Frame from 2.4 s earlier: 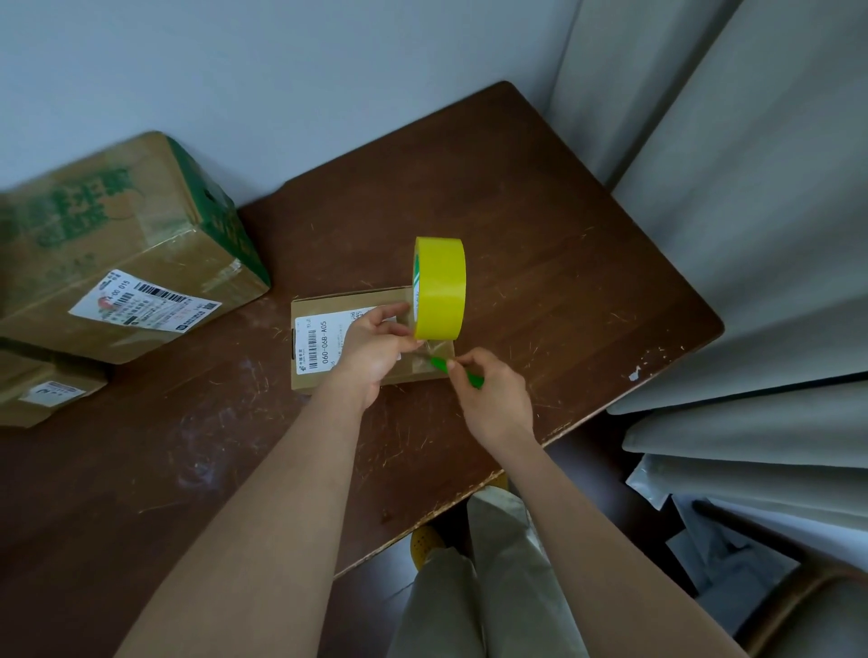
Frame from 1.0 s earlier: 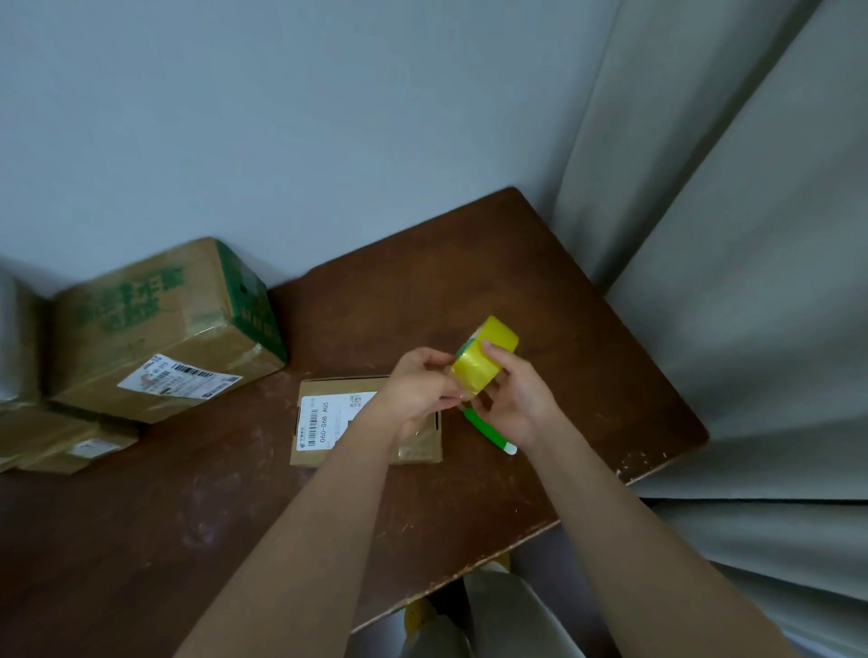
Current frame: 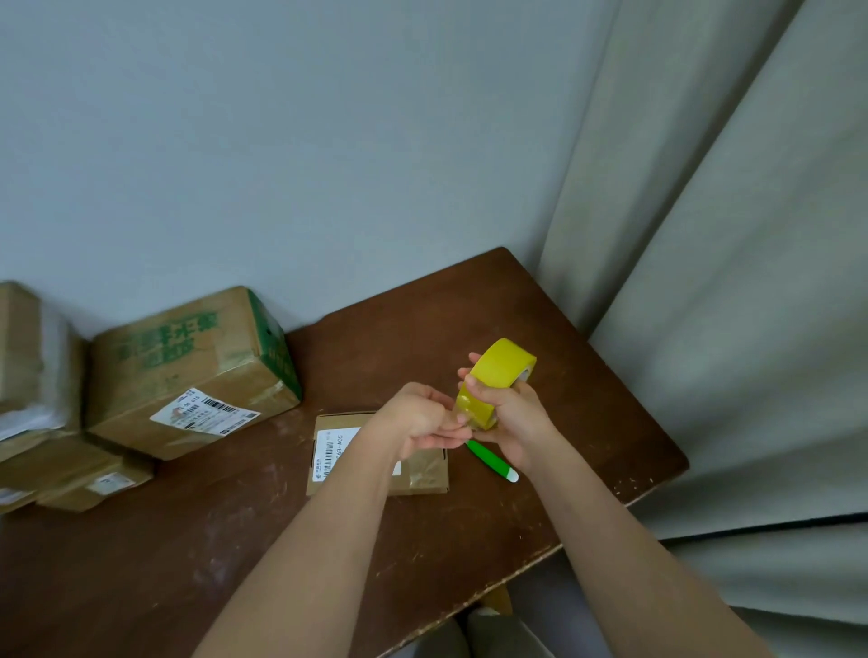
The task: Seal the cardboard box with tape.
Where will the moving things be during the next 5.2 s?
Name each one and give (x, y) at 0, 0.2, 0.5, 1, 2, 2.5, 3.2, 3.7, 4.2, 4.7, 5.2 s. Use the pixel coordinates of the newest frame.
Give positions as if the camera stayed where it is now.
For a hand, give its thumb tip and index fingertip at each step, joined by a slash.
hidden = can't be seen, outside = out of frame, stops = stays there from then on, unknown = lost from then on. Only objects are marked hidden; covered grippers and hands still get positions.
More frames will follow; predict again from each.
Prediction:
yellow tape roll: (496, 380) (514, 374) (528, 376) (558, 347) (525, 345) (523, 355) stops
left hand: (467, 421)/(457, 411) (460, 425)/(457, 407) (463, 425)/(454, 404) (512, 401)/(505, 402) (514, 399)/(518, 408) (516, 406)/(507, 413) (363, 426)/(356, 408) (344, 421)/(338, 401) (350, 427)/(339, 413) stops
right hand: (461, 381)/(468, 356) (472, 378)/(486, 346) (489, 373)/(502, 343) (528, 351)/(533, 347) (528, 375)/(527, 356) (532, 387)/(527, 361) (500, 412)/(491, 396) (421, 427)/(436, 402) (399, 423)/(423, 415) (412, 393)/(421, 409) (426, 365)/(420, 396)

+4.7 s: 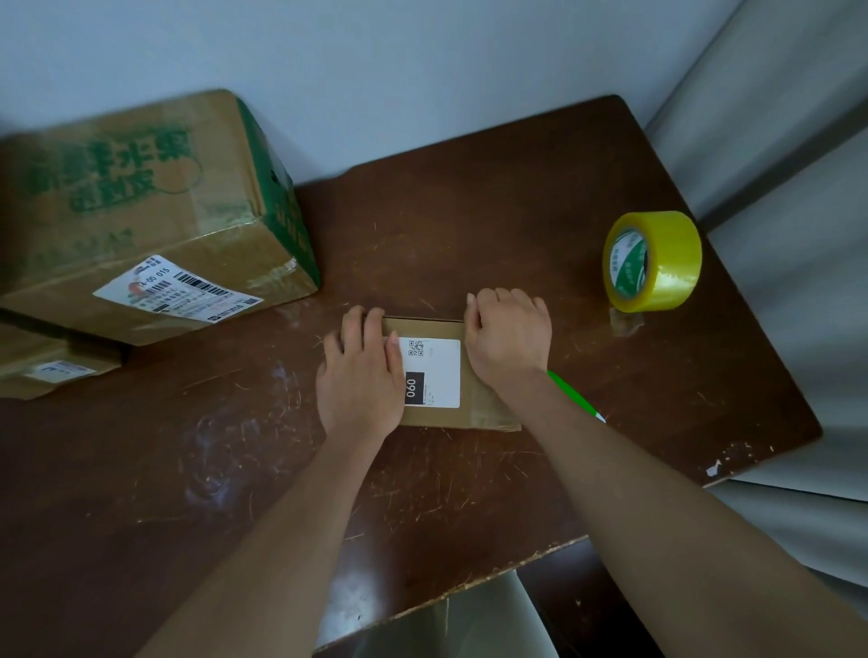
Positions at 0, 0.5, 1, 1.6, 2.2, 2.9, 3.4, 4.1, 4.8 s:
flat cardboard box with 060 label: (434, 373) (429, 374) (436, 343) (435, 386) (450, 407) (438, 407) (433, 404) (416, 393) (334, 283)
left hand: (389, 336)/(372, 313) (389, 334)/(373, 314) (353, 278)/(338, 282) (368, 338)/(361, 360) (375, 399)/(374, 413) (382, 350)/(355, 336) (383, 422)/(364, 372) (304, 424)/(295, 355) (191, 252)/(145, 282)
right hand: (477, 299)/(484, 322) (504, 264)/(486, 305) (504, 281)/(495, 276) (498, 313)/(504, 363) (548, 352)/(546, 351) (551, 299)/(520, 347) (504, 312)/(497, 358) (485, 340)/(484, 359) (484, 207)/(470, 228)

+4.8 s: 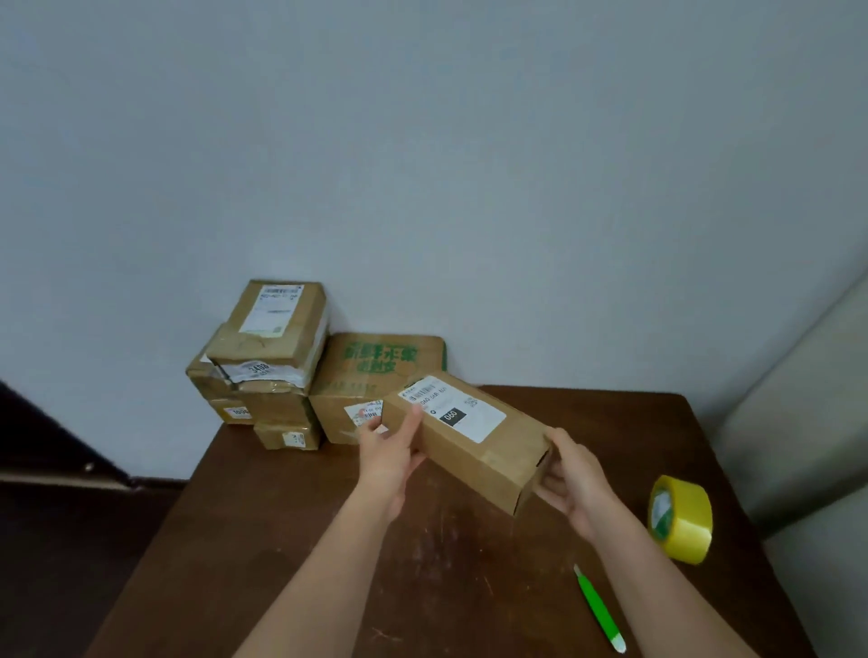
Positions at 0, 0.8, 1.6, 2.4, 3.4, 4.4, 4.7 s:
flat cardboard box with 060 label: (469, 437) (311, 341) (187, 274) (243, 312) (218, 307) (250, 320) hidden
left hand: (422, 408)/(389, 411) (251, 312)/(249, 297) (179, 264)/(156, 271) (242, 282)/(235, 273) (221, 271)/(224, 252) (494, 428)/(507, 407) (535, 458)/(544, 443)
right hand: (543, 430)/(536, 438) (410, 359)/(396, 361) (238, 284)/(253, 286) (297, 335)/(292, 339) (292, 345)/(295, 350) (604, 535)/(600, 540) (618, 567)/(615, 565)

